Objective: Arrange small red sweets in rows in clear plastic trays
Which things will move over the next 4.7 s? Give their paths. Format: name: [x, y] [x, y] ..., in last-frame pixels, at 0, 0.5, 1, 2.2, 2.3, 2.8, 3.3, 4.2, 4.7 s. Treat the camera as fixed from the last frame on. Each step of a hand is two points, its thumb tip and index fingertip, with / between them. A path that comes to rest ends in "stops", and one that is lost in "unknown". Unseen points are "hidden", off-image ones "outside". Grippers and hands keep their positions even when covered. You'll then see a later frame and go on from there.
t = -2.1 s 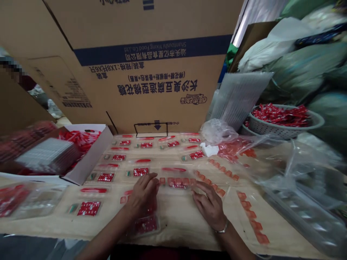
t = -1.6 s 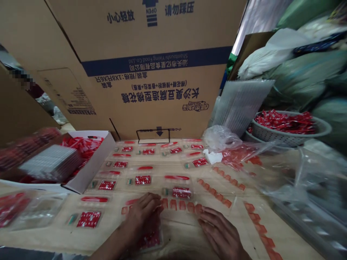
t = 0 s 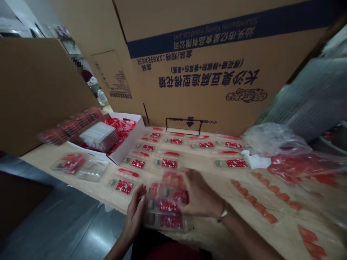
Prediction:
clear tray with row of red sweets: [176, 183] [174, 197] [187, 209] [187, 209] [187, 209] [187, 209] [187, 209] [187, 209] hidden
clear tray with red sachet and fork: [175, 194] [183, 205] [208, 209] [208, 209] [208, 209] [208, 209] [208, 209] [208, 209] hidden
clear tray with row of red sweets: [254, 201] [254, 201] [254, 201] [254, 201] [254, 201] [239, 200] [212, 170] [190, 166] [189, 210]
clear tray with red sachet and fork: [167, 161] [167, 161] [192, 167] [194, 168] [194, 168] [194, 168] [194, 168] [191, 172] [189, 223]
left hand: [142, 197]/[143, 187] [157, 196]/[157, 183] [191, 174]/[191, 175] [177, 186]/[178, 181] [178, 177]/[180, 172] [217, 189]/[221, 190] [198, 159]/[199, 155] [178, 157]/[177, 154] [185, 204]/[191, 190]
right hand: [180, 203]/[176, 176] [179, 235]/[176, 189] [264, 224]/[252, 221] [239, 215]/[236, 210] [256, 221]/[249, 220] [248, 221]/[243, 222] [231, 185]/[232, 170] [196, 184]/[198, 166] [213, 184]/[212, 173]

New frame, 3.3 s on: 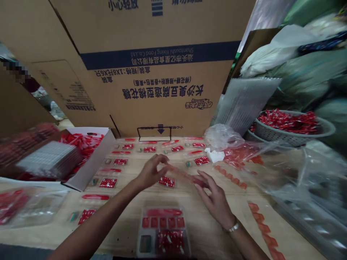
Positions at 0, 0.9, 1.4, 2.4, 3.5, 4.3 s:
clear tray with row of red sweets: [182, 174] [164, 175] [163, 222] [166, 220] stops
clear tray with red sachet and fork: [165, 180] [165, 181] [164, 237] [167, 233] stops
clear tray with row of red sweets: [265, 230] [265, 230] [265, 230] [262, 227] [193, 173] [191, 182]
clear tray with red sachet and fork: [198, 159] [198, 159] [198, 159] [193, 179] [191, 183] [192, 193]
left hand: [168, 167]/[168, 163] [152, 168]/[151, 165] [159, 217]/[165, 200] [178, 185]/[182, 180] [180, 171]/[176, 172] [129, 190]/[137, 186]
right hand: [197, 185]/[196, 171] [171, 191]/[171, 172] [185, 187]/[183, 176] [251, 242]/[267, 224] [202, 174]/[203, 164] [196, 206]/[190, 175]

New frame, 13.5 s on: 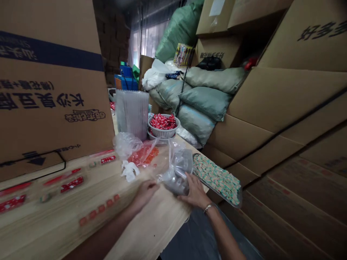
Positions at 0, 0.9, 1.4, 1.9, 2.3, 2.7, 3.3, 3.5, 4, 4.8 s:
stack of empty clear trays: [175, 182] outside outside outside outside outside outside outside outside outside
empty clear plastic tray: hidden hidden hidden hidden hidden hidden hidden hidden [126, 245] [134, 236]
left hand: [157, 182]/[155, 184] outside outside outside outside outside outside outside outside outside
right hand: [179, 196]/[184, 172] [125, 233]/[125, 218] outside outside outside outside outside outside outside/[125, 259] outside

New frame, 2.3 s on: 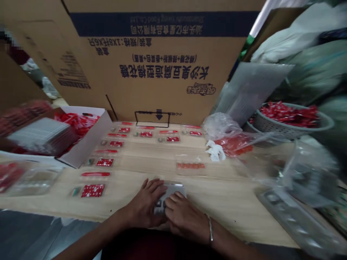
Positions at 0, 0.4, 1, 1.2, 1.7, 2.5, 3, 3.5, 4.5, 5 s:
stack of empty clear trays: [169, 200] [164, 200] [163, 201] [163, 198] [174, 200] [175, 200] [168, 198] [165, 201] [177, 201] [179, 202]
empty clear plastic tray: hidden hidden hidden hidden [223, 200] [234, 201] [234, 201] hidden hidden hidden
empty clear plastic tray: hidden hidden hidden hidden hidden hidden [157, 176] [140, 178] [136, 184] hidden
left hand: [163, 220]/[168, 190] [146, 169]/[150, 168] [159, 223]/[159, 199] [157, 221]/[158, 188] [172, 220]/[169, 196] [173, 218]/[170, 196] [157, 177]/[157, 169] [136, 189]/[139, 164] [129, 175]/[116, 168] [153, 177]/[150, 166]
right hand: [165, 218]/[167, 216] [171, 210]/[177, 204] [166, 217]/[167, 217] [160, 218]/[162, 218] [218, 211]/[213, 208] [178, 218]/[179, 216] [179, 213]/[181, 219] [167, 208]/[170, 215] [179, 214]/[175, 203] [181, 217]/[175, 206]

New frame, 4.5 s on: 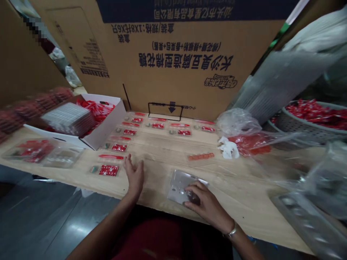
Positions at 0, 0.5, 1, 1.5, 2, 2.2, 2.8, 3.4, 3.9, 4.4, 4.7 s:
stack of empty clear trays: [186, 188] [188, 189] [187, 189] [191, 189] [191, 199] [194, 201] [189, 200] [188, 199] [185, 197] [186, 194] [187, 193]
empty clear plastic tray: hidden hidden hidden hidden hidden hidden hidden [149, 186] [149, 166] stops
left hand: [141, 161]/[130, 153] [163, 166]/[161, 155] [187, 161]/[188, 157] [182, 187]/[185, 185] [180, 220]/[185, 191] [184, 226]/[186, 196] [185, 228]/[187, 194] [163, 183]/[159, 168] [129, 159]/[125, 150] [160, 138]/[159, 129] [164, 139]/[164, 129]
right hand: [187, 201]/[183, 191] [188, 204]/[184, 194] [192, 206]/[186, 192] [181, 197]/[179, 193] [205, 173]/[199, 173] [206, 177]/[200, 171] [195, 213]/[195, 213] [196, 211]/[195, 203] [190, 210]/[188, 199] [189, 213]/[187, 203] [190, 209]/[185, 201]

